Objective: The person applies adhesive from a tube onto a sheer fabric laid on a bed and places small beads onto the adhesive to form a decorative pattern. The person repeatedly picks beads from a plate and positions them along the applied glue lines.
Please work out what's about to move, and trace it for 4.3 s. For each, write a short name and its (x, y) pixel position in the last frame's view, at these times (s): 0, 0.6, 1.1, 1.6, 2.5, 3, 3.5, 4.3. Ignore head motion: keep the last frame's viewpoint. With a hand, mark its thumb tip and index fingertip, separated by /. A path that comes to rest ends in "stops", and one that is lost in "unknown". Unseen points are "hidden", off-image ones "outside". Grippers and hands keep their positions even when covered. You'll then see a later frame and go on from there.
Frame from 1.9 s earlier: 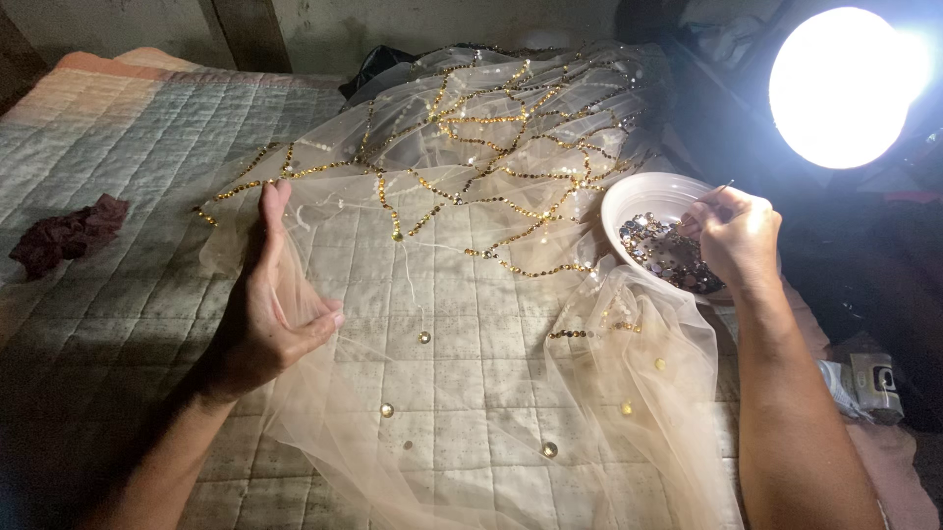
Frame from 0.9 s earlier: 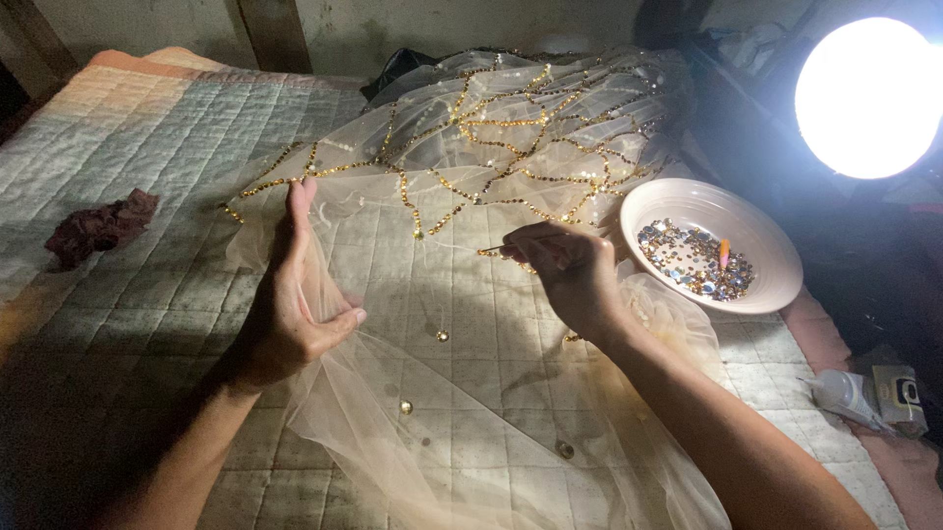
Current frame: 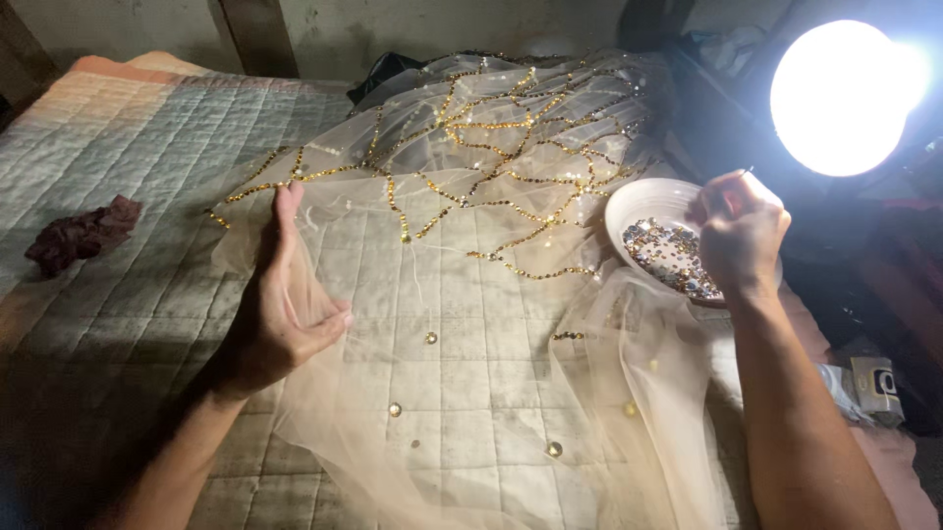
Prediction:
thin wooden bead-picker stick: (718, 191) (718, 206) (508, 238) (499, 246) (707, 221) (692, 209) (505, 243) (652, 186)
right hand: (714, 185)/(697, 194) (715, 203)/(697, 205) (512, 236)/(502, 232) (487, 247)/(479, 244) (706, 217)/(697, 224) (694, 188)/(680, 190) (512, 243)/(500, 237) (658, 168)/(644, 168)

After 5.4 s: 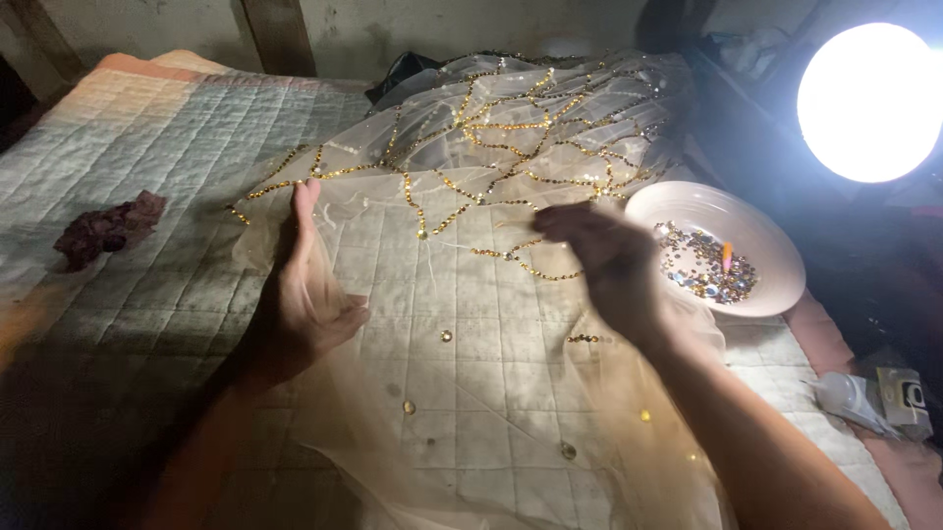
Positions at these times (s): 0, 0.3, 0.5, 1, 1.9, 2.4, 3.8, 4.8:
thin wooden bead-picker stick: (551, 221) (513, 243) (505, 245) (601, 237) (740, 224) (584, 214) hidden (660, 193)
right hand: (558, 231)/(542, 239) (514, 247)/(500, 237) (506, 249)/(492, 243) (592, 202)/(569, 210) (738, 215)/(726, 222) (599, 221)/(579, 221) (729, 192)/(723, 194) (664, 181)/(650, 182)

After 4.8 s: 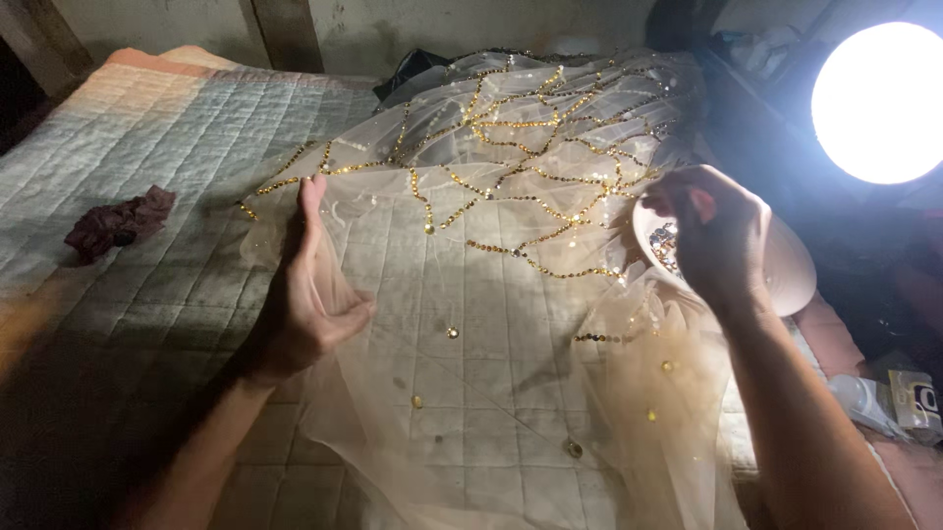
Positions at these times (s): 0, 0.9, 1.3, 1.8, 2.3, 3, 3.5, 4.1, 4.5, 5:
thin wooden bead-picker stick: (670, 193) (730, 230) (743, 229) (544, 223) (499, 228) hidden hidden (737, 219) (735, 223) (525, 222)
right hand: (674, 181)/(660, 182) (735, 224)/(721, 228) (742, 220)/(729, 225) (580, 208)/(561, 209) (510, 216)/(500, 218) (643, 167)/(621, 181) (698, 249)/(703, 251) (739, 215)/(730, 221) (743, 214)/(731, 219) (540, 217)/(525, 212)

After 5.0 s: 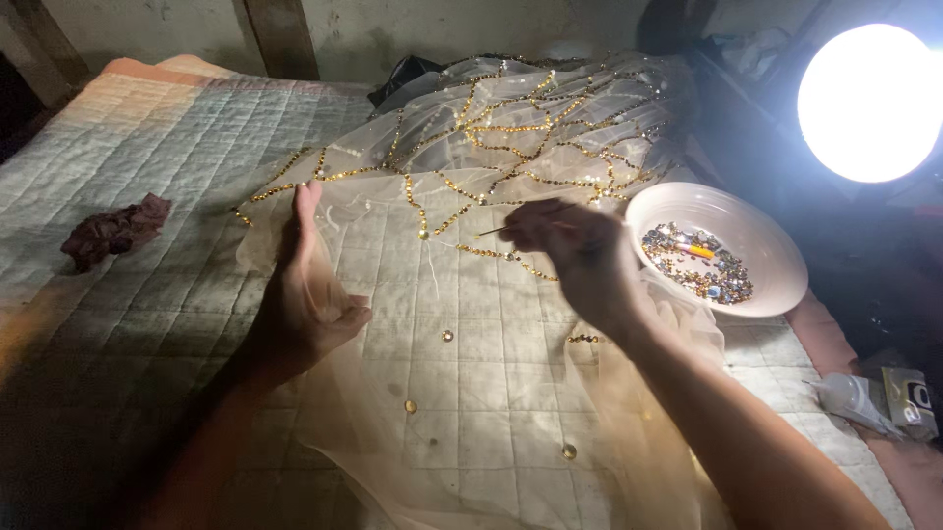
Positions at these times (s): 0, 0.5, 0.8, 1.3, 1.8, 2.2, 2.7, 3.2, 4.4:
thin wooden bead-picker stick: (516, 227) (482, 242) (495, 231) (719, 219) (710, 229) (533, 224) (483, 242) (501, 223) (741, 229)
right hand: (531, 221)/(516, 217) (486, 237)/(475, 236) (503, 225)/(488, 223) (719, 212)/(708, 220) (711, 228)/(697, 230) (553, 228)/(534, 228) (489, 239)/(475, 233) (513, 220)/(505, 221) (739, 224)/(728, 225)

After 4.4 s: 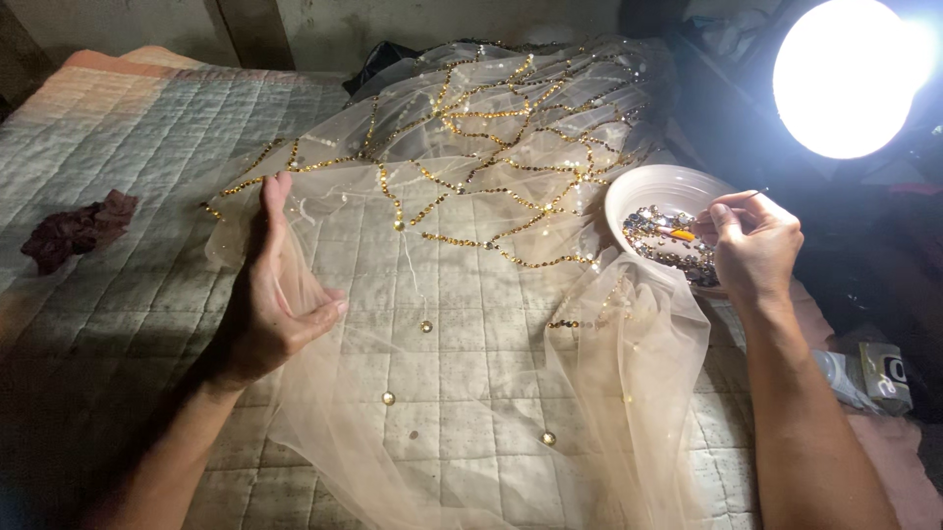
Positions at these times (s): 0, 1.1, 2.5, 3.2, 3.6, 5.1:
thin wooden bead-picker stick: (722, 209) (539, 208) hidden (703, 209) (507, 209) (724, 212)
right hand: (719, 205)/(709, 206) (572, 206)/(543, 210) (677, 163)/(665, 166) (699, 199)/(686, 202) (532, 206)/(513, 208) (724, 209)/(712, 214)

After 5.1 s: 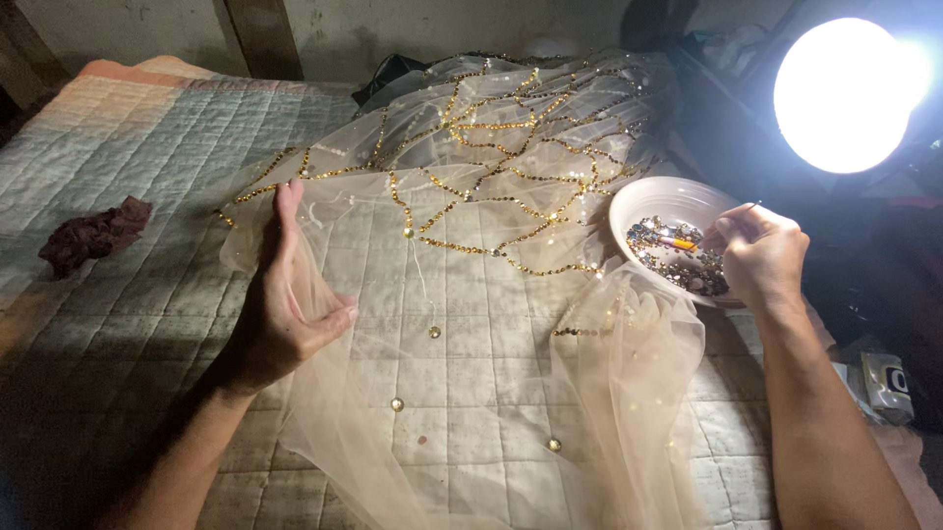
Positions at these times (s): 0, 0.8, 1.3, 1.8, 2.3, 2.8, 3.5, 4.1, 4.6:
thin wooden bead-picker stick: (725, 222) (481, 217) (444, 215) (434, 221) (411, 307) (384, 410) (405, 393) (386, 404) (393, 417)
left hand: (349, 306)/(281, 178) (355, 307)/(282, 182) (358, 303)/(278, 178) (361, 305)/(280, 180) (353, 303)/(281, 183) (368, 279)/(277, 171) (352, 290)/(296, 216) (217, 354)/(269, 373) (292, 422)/(228, 360)
right hand: (724, 219)/(713, 224) (505, 206)/(491, 207) (452, 203)/(441, 212) (438, 209)/(431, 218) (474, 250)/(463, 263) (412, 434)/(371, 399) (421, 415)/(373, 390) (420, 425)/(366, 395) (422, 432)/(358, 402)

